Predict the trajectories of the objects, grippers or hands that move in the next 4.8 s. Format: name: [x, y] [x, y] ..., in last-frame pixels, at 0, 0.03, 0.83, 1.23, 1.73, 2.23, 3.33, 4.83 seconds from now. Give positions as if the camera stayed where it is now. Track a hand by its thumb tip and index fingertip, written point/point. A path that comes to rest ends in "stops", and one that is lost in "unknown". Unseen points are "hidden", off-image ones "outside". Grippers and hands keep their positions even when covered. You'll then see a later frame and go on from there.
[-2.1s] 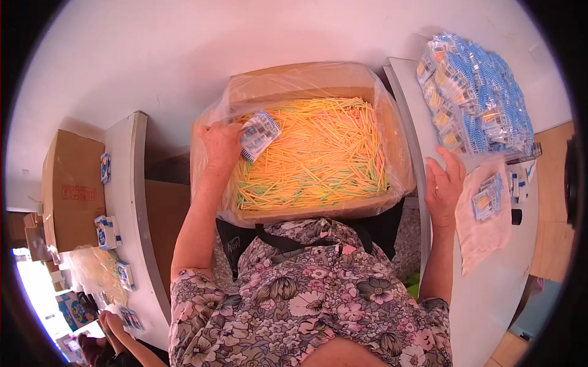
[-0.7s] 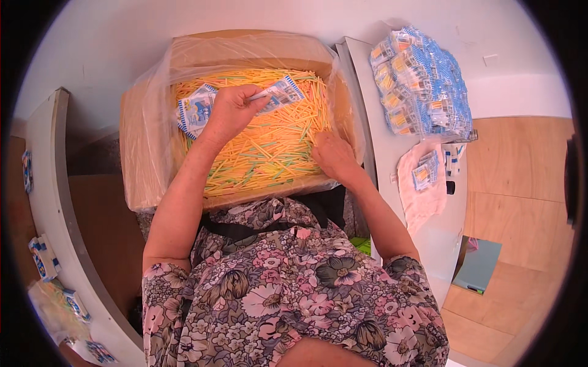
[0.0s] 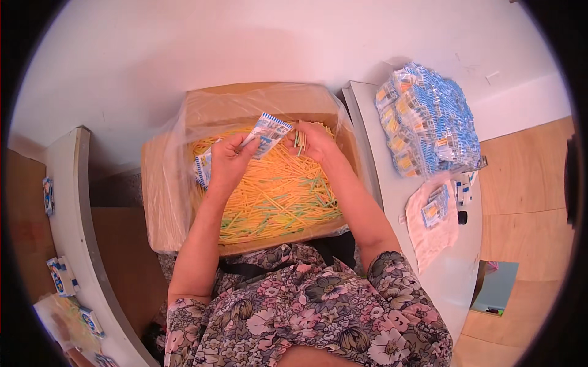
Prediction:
small blue and white plastic packet: [266, 134] [266, 133] [358, 156] [340, 158] [357, 153] [380, 174] [328, 234] [332, 206]
bundle of thin yellow and green sticks: [300, 140] [299, 140] [337, 154] [359, 163] [379, 182] hidden [324, 192] [367, 219]
left hand: [257, 142]/[260, 139] [257, 141]/[259, 138] [348, 163]/[347, 156] [332, 164]/[331, 158] [348, 160]/[347, 154] [371, 174]/[371, 168] [320, 234]/[325, 225] [322, 201]/[322, 203]
right hand: [294, 126]/[290, 131] [294, 123]/[290, 128] [355, 174]/[359, 169] [358, 172]/[355, 167] [374, 170]/[368, 172] [378, 148]/[378, 160] [316, 191]/[313, 173] [355, 206]/[359, 209]

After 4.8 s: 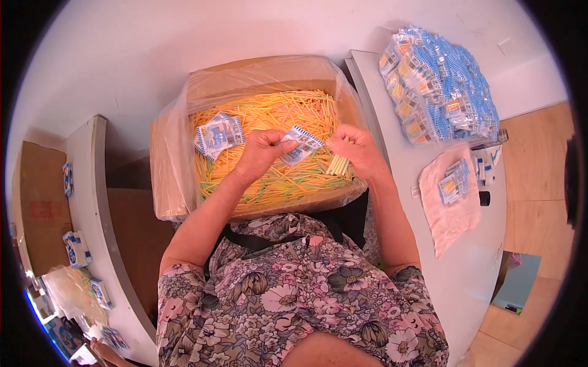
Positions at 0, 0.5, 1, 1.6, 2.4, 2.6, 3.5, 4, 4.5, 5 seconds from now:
small blue and white plastic packet: [300, 146] [281, 150] [292, 169] [288, 150] [460, 178] [455, 170] [376, 174] stops
small blue and white plastic packet: [221, 134] [221, 134] [221, 134] [221, 134] [235, 128] [219, 132] [279, 128] [270, 122] [276, 127] [275, 149]
bundle of thin yellow and green sticks: [341, 160] [324, 162] [311, 149] hidden hidden hidden hidden hidden hidden hidden
left hand: [293, 144]/[295, 147] [280, 150]/[282, 151] [288, 168]/[292, 166] [287, 148]/[291, 151] [224, 136]/[219, 119] [210, 139]/[203, 122] [267, 134]/[267, 132] [261, 127]/[261, 128] [264, 128]/[265, 127] [265, 147]/[267, 145]
right hand: [325, 145]/[331, 150] [314, 146]/[320, 150] [296, 135]/[306, 139] [301, 133]/[303, 129] [466, 176]/[476, 168] [466, 172]/[473, 161] [290, 133]/[290, 120] [295, 160]/[297, 156] [292, 161]/[294, 158] [298, 150]/[303, 148]

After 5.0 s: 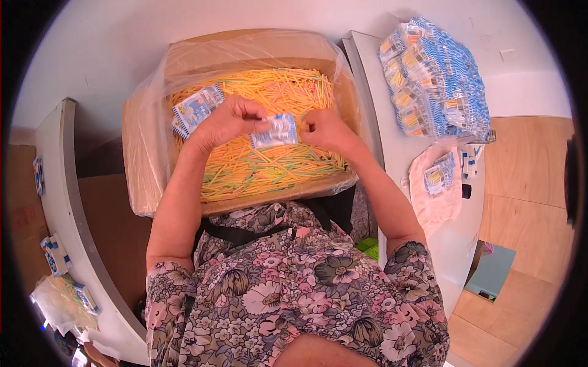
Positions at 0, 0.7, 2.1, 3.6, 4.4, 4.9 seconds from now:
small blue and white plastic packet: [274, 131] [283, 169] [279, 148] [274, 126] [281, 123] [326, 116]
bundle of thin yellow sticks: hidden [284, 126] [282, 118] [318, 143] [296, 94] hidden
left hand: [266, 129]/[269, 127] [278, 164]/[284, 157] [272, 144]/[276, 139] [265, 127]/[269, 125] [272, 128]/[276, 125] [310, 113]/[310, 113]
right hand: [303, 133]/[307, 132] [279, 132]/[274, 120] [292, 118]/[293, 122] [303, 127]/[308, 135] [281, 89]/[292, 97] [341, 117]/[346, 106]

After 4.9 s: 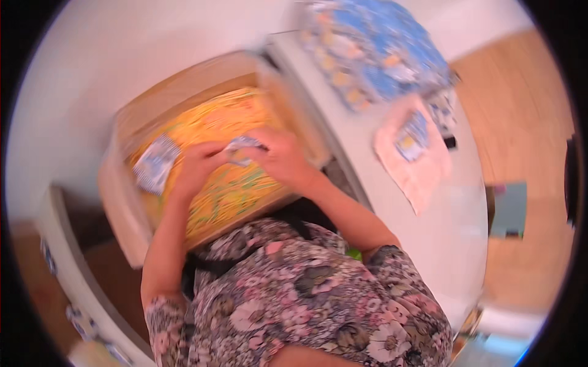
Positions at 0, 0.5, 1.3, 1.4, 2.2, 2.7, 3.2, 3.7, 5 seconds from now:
small blue and white plastic packet: [243, 150] [419, 140] [401, 167] stops
small blue and white plastic packet: [157, 161] [160, 157] [200, 140] [205, 133] [197, 105] [201, 124] [262, 159] [258, 168] [258, 154]
bundle of thin yellow sticks: hidden hidden hidden hidden hidden hidden [213, 155] [210, 172] [211, 160]
left hand: [227, 152]/[230, 150] [183, 159]/[172, 142] [186, 168]/[187, 157] [188, 163]/[192, 155] [155, 152]/[163, 144] [168, 155]/[179, 149] [218, 186]/[222, 184] [223, 189]/[224, 189] [219, 181]/[222, 180]
right hand: [250, 150]/[252, 136] [422, 140]/[431, 130] [216, 160]/[212, 141] [204, 154]/[201, 143] [237, 158]/[236, 155] [235, 159]/[241, 154] [210, 172]/[223, 168] [204, 164]/[199, 149] [219, 157]/[218, 158]

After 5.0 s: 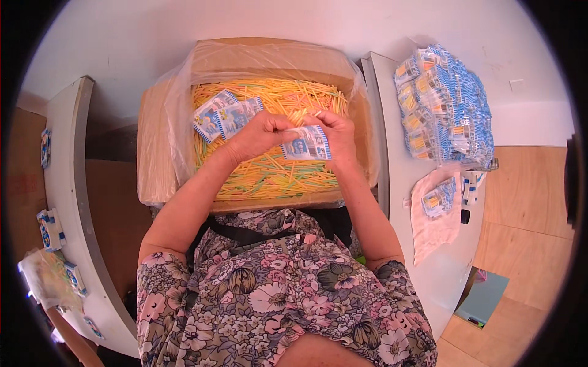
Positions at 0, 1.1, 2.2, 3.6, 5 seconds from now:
small blue and white plastic packet: [306, 143] [313, 130] [316, 130] [456, 193] [428, 192]
small blue and white plastic packet: [241, 117] [241, 117] [241, 117] [241, 117] [227, 83]
bundle of thin yellow sticks: [300, 117] [356, 155] [354, 169] hidden hidden
left hand: [296, 139]/[297, 140] [304, 126]/[305, 129] [310, 133]/[313, 132] [273, 107]/[280, 86] [206, 79]/[204, 83]
right hand: [309, 119]/[307, 120] [345, 139]/[349, 147] [343, 150]/[348, 159] [454, 193]/[458, 186] [279, 90]/[283, 82]

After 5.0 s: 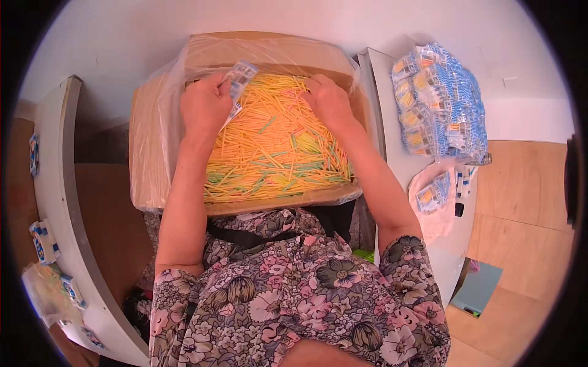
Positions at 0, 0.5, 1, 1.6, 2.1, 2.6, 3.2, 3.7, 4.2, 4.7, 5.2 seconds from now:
small blue and white plastic packet: [238, 82] [235, 86] [241, 76] [253, 79] [254, 74] [264, 83] [293, 144] [306, 134] [304, 125] [310, 141] [305, 127]
bundle of thin yellow sticks: hidden hidden [324, 80] [307, 75] [300, 87] [305, 66] [300, 101] [310, 98] [295, 92] [317, 104] [352, 103]
left hand: [229, 83]/[226, 87] [225, 90]/[221, 95] [230, 72]/[225, 76] [237, 71]/[234, 73] [234, 64]/[233, 65] [250, 74]/[251, 73] [285, 139]/[290, 136] [296, 128]/[296, 126] [296, 123]/[298, 124] [305, 135]/[307, 130] [308, 128]/[307, 132]
right hand: [305, 95]/[309, 86] [302, 93]/[300, 87] [323, 80]/[323, 73] [292, 66]/[295, 74] [289, 78]/[288, 86] [290, 63]/[300, 72] [285, 95]/[277, 88] [329, 76]/[314, 71] [309, 96]/[299, 84] [312, 87]/[315, 92] [346, 89]/[347, 97]

